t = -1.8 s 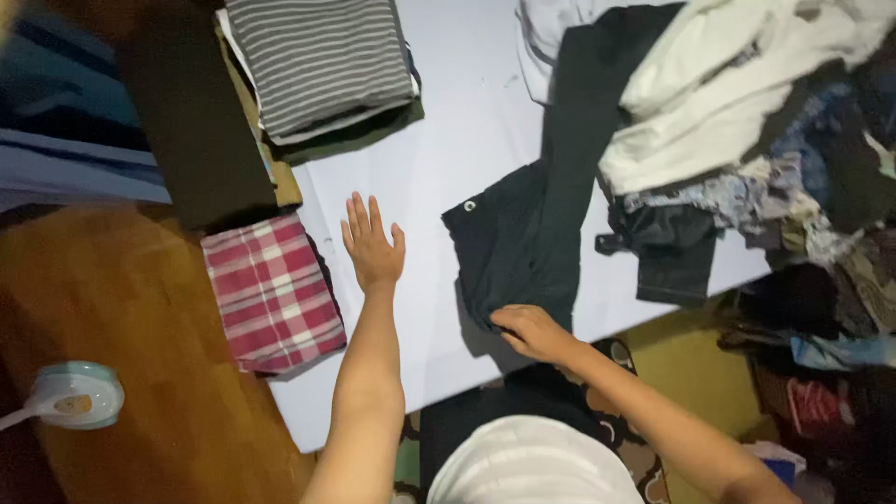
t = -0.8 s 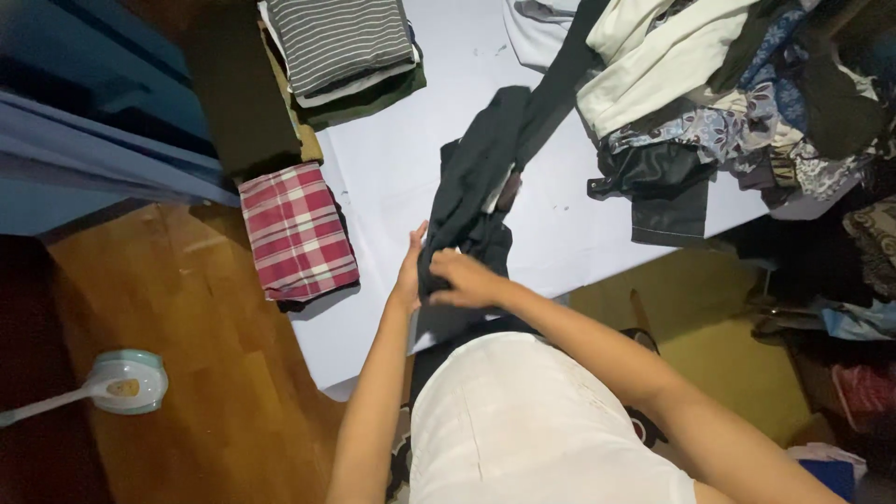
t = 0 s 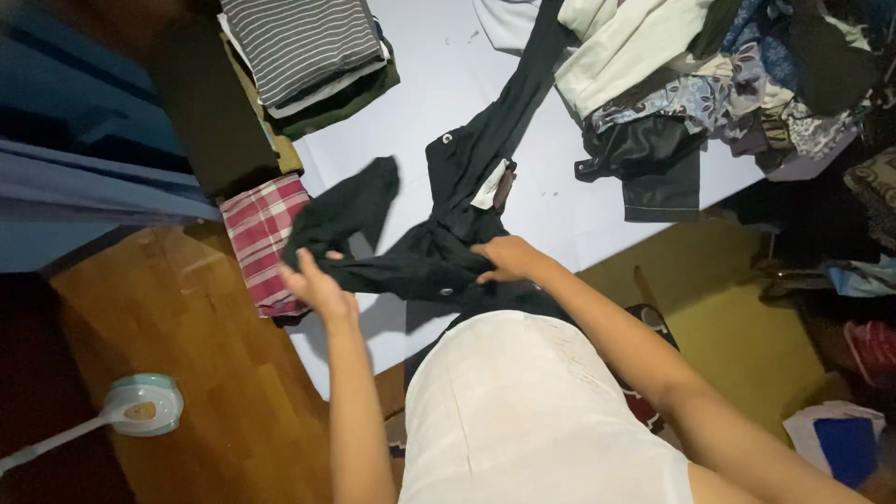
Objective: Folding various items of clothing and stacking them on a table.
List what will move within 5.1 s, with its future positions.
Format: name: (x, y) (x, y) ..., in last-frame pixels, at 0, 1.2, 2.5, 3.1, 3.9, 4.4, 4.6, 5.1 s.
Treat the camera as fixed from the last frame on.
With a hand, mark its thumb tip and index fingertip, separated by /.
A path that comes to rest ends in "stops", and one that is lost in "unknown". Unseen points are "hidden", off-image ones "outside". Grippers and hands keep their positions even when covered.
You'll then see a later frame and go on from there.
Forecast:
black cargo pants: (448, 231) (460, 219) (471, 281) (365, 276) (392, 226) outside outside (469, 120)
left hand: (302, 248)/(289, 248) (431, 256)/(432, 234) (390, 271)/(399, 257) (254, 284)/(253, 267) (319, 186)/(331, 179) outside outside (389, 229)/(384, 220)
right hand: (481, 284)/(474, 253) (455, 267)/(457, 265) (469, 392)/(444, 411) (313, 422)/(276, 427) (488, 198)/(482, 200) outside outside (538, 240)/(541, 211)

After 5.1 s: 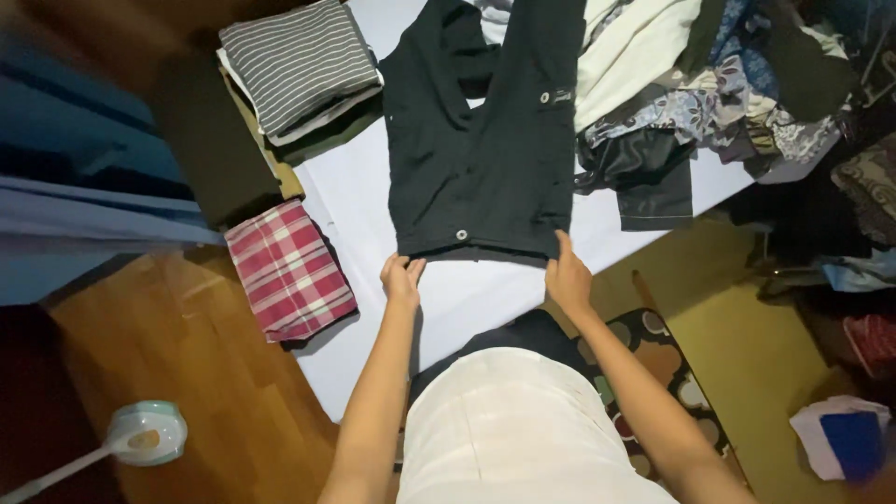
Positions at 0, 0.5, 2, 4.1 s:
black cargo pants: (483, 147) (483, 138) (454, 132) (334, 174)
left hand: (406, 256)/(402, 246) (445, 219)/(437, 215) (404, 204)/(414, 211) outside
right hand: (558, 263)/(559, 234) (520, 218)/(525, 209) (474, 174)/(465, 175) (680, 152)/(676, 142)

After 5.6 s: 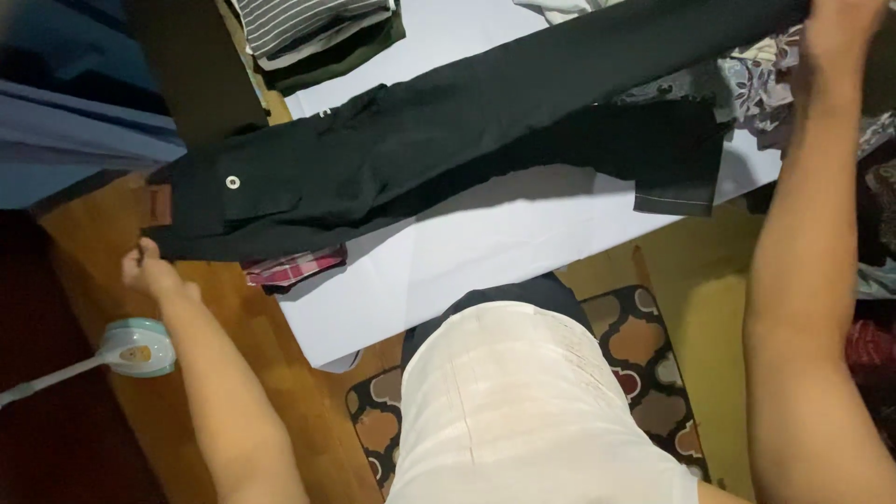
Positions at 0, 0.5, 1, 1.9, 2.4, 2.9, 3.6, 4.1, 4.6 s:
black cargo pants: (448, 133) (448, 140) (437, 142) (428, 151) (430, 146) (429, 143) (437, 134) (420, 141) (424, 136)
left hand: (147, 240)/(149, 243) (399, 208)/(394, 183) (388, 211)/(381, 200) (395, 219)/(394, 215) (394, 217)/(395, 213) (408, 184)/(402, 168) (416, 115)/(414, 100) (613, 121)/(606, 76) (603, 40)/(596, 25)

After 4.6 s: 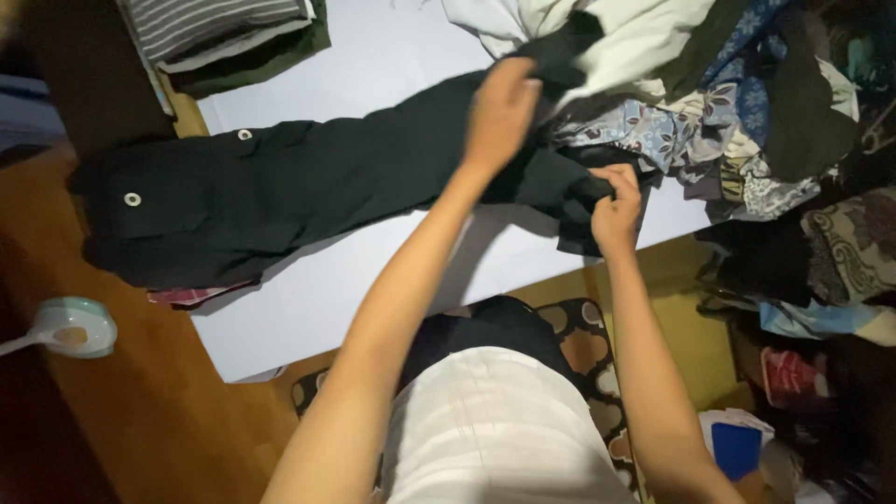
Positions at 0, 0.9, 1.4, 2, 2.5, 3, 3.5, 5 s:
black cargo pants: (343, 168) (305, 196) (328, 179) (335, 187) (337, 200) (342, 199) (337, 201) (391, 201)
left hand: (527, 87)/(522, 69) (490, 211)/(473, 161) (488, 202)/(505, 186) (446, 189)/(444, 162) (406, 151)/(401, 153) (402, 148)/(396, 150) (394, 152)/(393, 154) (134, 266)/(130, 277)
right hand: (600, 194)/(586, 175) (559, 160)/(536, 140) (633, 82)/(635, 89) (614, 150)/(612, 141) (580, 187)/(589, 193) (596, 205)/(605, 197) (597, 219)/(613, 228) (662, 118)/(667, 140)

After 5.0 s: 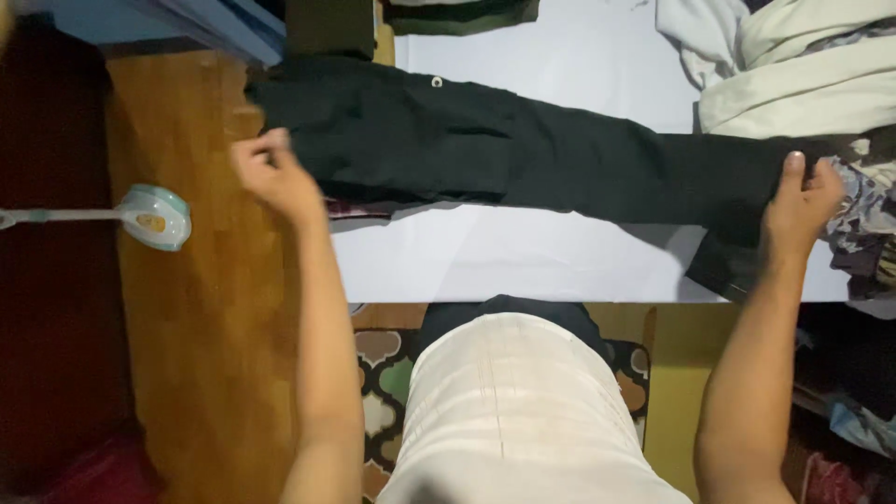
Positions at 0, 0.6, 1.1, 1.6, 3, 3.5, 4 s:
black cargo pants: (525, 154) (487, 147) (496, 162) (490, 166) (572, 197) (574, 179) (582, 158)
left hand: (285, 136)/(280, 143) (679, 263)/(696, 215) (295, 132)/(254, 124) (254, 124)/(214, 118) (344, 130)/(338, 102) (362, 147)/(354, 118) (404, 171)/(404, 158)
right hand: (795, 157)/(794, 179) (762, 185)/(773, 187) (702, 224)/(714, 224) (736, 216)/(765, 207) (798, 295)/(812, 298) (634, 129)/(657, 119) (425, 70)/(416, 50)

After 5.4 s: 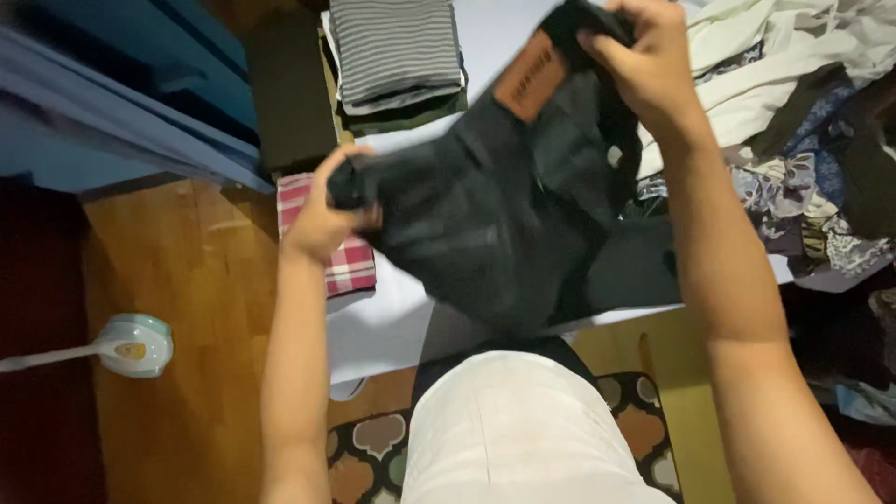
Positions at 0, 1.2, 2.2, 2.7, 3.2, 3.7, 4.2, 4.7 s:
black cargo pants: (532, 231) (527, 224) (436, 229) (448, 245) (437, 249) (433, 244) (518, 160) (536, 219)
left hand: (371, 210)/(373, 158) (355, 176)/(338, 173) (167, 240)/(167, 232) (175, 268)/(165, 273) (180, 271)/(173, 264) (182, 246)/(180, 243) (227, 131)/(224, 118) (311, 185)/(304, 182)
right hand: (590, 45)/(589, 35) (462, 256)/(450, 205) (659, 200)/(643, 188) (675, 278)/(670, 252) (660, 262)/(675, 252) (629, 277)/(656, 270) (809, 262)/(833, 244) (767, 283)/(780, 284)

